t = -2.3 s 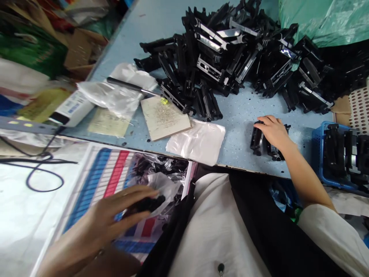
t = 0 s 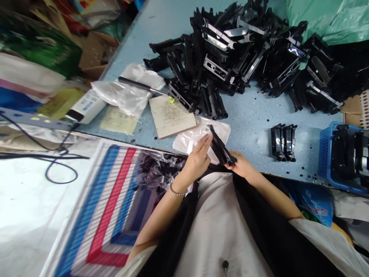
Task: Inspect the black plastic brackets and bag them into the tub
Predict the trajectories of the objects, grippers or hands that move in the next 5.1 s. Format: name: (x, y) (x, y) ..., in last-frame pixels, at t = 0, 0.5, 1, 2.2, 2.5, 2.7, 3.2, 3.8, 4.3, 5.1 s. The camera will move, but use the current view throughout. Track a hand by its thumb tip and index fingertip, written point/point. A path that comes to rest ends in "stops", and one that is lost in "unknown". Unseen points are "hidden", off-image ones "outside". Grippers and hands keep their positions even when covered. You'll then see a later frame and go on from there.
black plastic bracket: (221, 146) (218, 152) (175, 179) hidden hidden hidden hidden hidden hidden hidden
black plastic bracket: (277, 142) (277, 142) (277, 142) (238, 123) (230, 119) (234, 137) (217, 144) hidden hidden hidden
black plastic bracket: (289, 142) (289, 142) (289, 142) (289, 142) (289, 142) (289, 142) (289, 142) (287, 146) (252, 128) (233, 115)
small clear plastic bag: (202, 140) (203, 141) (184, 179) hidden hidden hidden hidden hidden hidden hidden
left hand: (202, 153)/(210, 133) (208, 159)/(217, 140) (182, 177)/(190, 161) (216, 139)/(215, 140) (207, 138)/(213, 137) (203, 138)/(211, 129) (224, 166)/(235, 152) (207, 154)/(210, 150) (218, 140)/(215, 139) (214, 138)/(208, 136)
right hand: (225, 156)/(227, 157) (220, 155)/(218, 158) (242, 154)/(234, 148) (237, 136)/(236, 137) (229, 131)/(230, 133) (236, 147)/(233, 150) (219, 154)/(222, 157) (286, 137)/(284, 134) (249, 141)/(247, 141) (230, 130)/(233, 130)

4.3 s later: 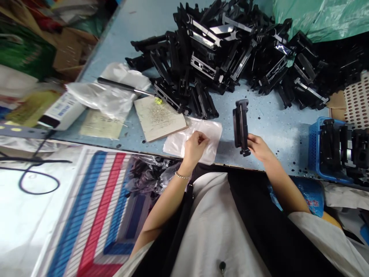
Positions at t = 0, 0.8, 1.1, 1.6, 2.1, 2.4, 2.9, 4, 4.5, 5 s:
black plastic bracket: (241, 127) (221, 114) (217, 117) (215, 151) (198, 146) (177, 172) (187, 158) (153, 202) hidden hidden
small clear plastic bag: (199, 140) (196, 141) (195, 141) (198, 139) (196, 141) (192, 148) (191, 150) (159, 199) hidden hidden
left hand: (209, 141)/(207, 140) (205, 138)/(199, 137) (199, 140)/(206, 139) (194, 144)/(204, 129) (219, 169)/(222, 154) (198, 177)/(194, 165) (207, 178)/(210, 169) (163, 199)/(164, 198) unknown
right hand: (240, 140)/(239, 140) (220, 129)/(223, 129) (216, 129)/(219, 130) (221, 158)/(218, 164) (212, 157)/(215, 159) (205, 150)/(206, 145) (209, 157)/(207, 149) (194, 167)/(193, 168) (206, 154)/(206, 155) (206, 154)/(205, 154)

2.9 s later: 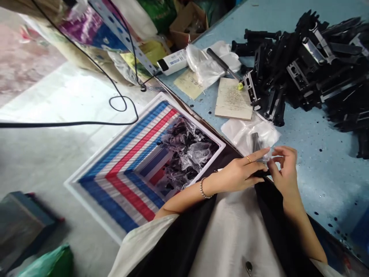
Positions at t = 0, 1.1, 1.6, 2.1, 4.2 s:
black plastic bracket: (258, 152) (193, 165) hidden hidden hidden
small clear plastic bag: (261, 146) (194, 166) hidden hidden hidden
left hand: (262, 179)/(268, 173) (196, 168)/(197, 167) unknown
right hand: (268, 161)/(270, 153) (252, 161)/(249, 161) (255, 155)/(253, 155) (254, 155)/(252, 154) (215, 166)/(212, 166)

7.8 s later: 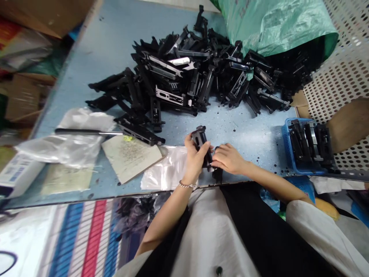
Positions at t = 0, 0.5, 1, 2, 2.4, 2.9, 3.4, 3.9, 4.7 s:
black plastic bracket: (201, 146) (244, 155) stops
black plastic bracket: (253, 102) (255, 106) (226, 146) (214, 162) (233, 155) stops
black plastic bracket: hidden hidden (237, 113) (233, 114) (223, 129) (218, 143) (196, 146) (218, 159) hidden
black plastic bracket: (274, 101) (274, 101) (274, 101) (274, 101) (274, 101) (274, 101) (274, 101) (245, 121) (212, 149)
left hand: (206, 142)/(198, 135) (216, 151)/(212, 141) (229, 138)/(230, 135) (207, 152)/(206, 146) (218, 139)/(212, 128) (223, 141)/(217, 131) (202, 144)/(194, 131) (222, 150)/(218, 136) (215, 135)/(217, 136)
right hand: (212, 158)/(214, 155) (257, 110)/(256, 108) (240, 138)/(236, 140) (238, 110)/(238, 112) (234, 130)/(234, 134) (231, 130)/(230, 141) (233, 134)/(230, 136) (245, 118)/(243, 113) (214, 166)/(218, 166)

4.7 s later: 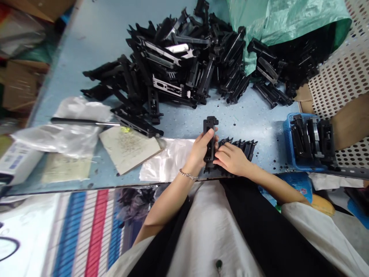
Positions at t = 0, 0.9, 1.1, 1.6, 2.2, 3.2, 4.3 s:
black plastic bracket: (210, 142) (209, 191) (213, 165) (183, 145) (184, 175) (192, 180) hidden
left hand: (213, 129)/(216, 130) (216, 163)/(220, 176) (196, 163)/(196, 165) (183, 162)/(182, 164) (167, 168)/(174, 156) (167, 175)/(157, 156) (155, 187)/(159, 184)
right hand: (212, 160)/(217, 160) (229, 171)/(219, 164) (222, 176)/(218, 163) (195, 153)/(192, 153) (202, 171)/(197, 185) (207, 176)/(202, 190) (224, 153)/(228, 143)

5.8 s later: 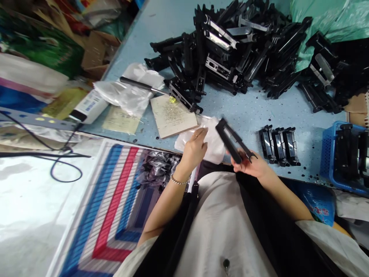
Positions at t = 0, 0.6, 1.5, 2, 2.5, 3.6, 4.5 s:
black plastic bracket: (280, 146) (280, 146) (280, 146) (280, 146) (280, 146) (251, 139) (232, 152)
black plastic bracket: (268, 144) (268, 144) (251, 137) (230, 152) (212, 190) hidden hidden
black plastic bracket: (234, 141) (203, 174) hidden hidden hidden hidden hidden
small clear plastic bag: (205, 140) (205, 171) hidden hidden hidden hidden hidden
small clear plastic bag: hidden (205, 140) (204, 139) (206, 139) (209, 180) hidden hidden
left hand: (201, 143)/(209, 131) (201, 180)/(206, 167) (216, 139)/(213, 141) (211, 150)/(219, 135) (209, 181)/(218, 171) (213, 139)/(213, 138) (216, 158)/(227, 146)
right hand: (234, 151)/(232, 153) (223, 168)/(216, 162) (259, 141)/(254, 139) (231, 159)/(230, 160) (226, 174)/(219, 168) (253, 150)/(249, 150) (234, 163)/(230, 164)

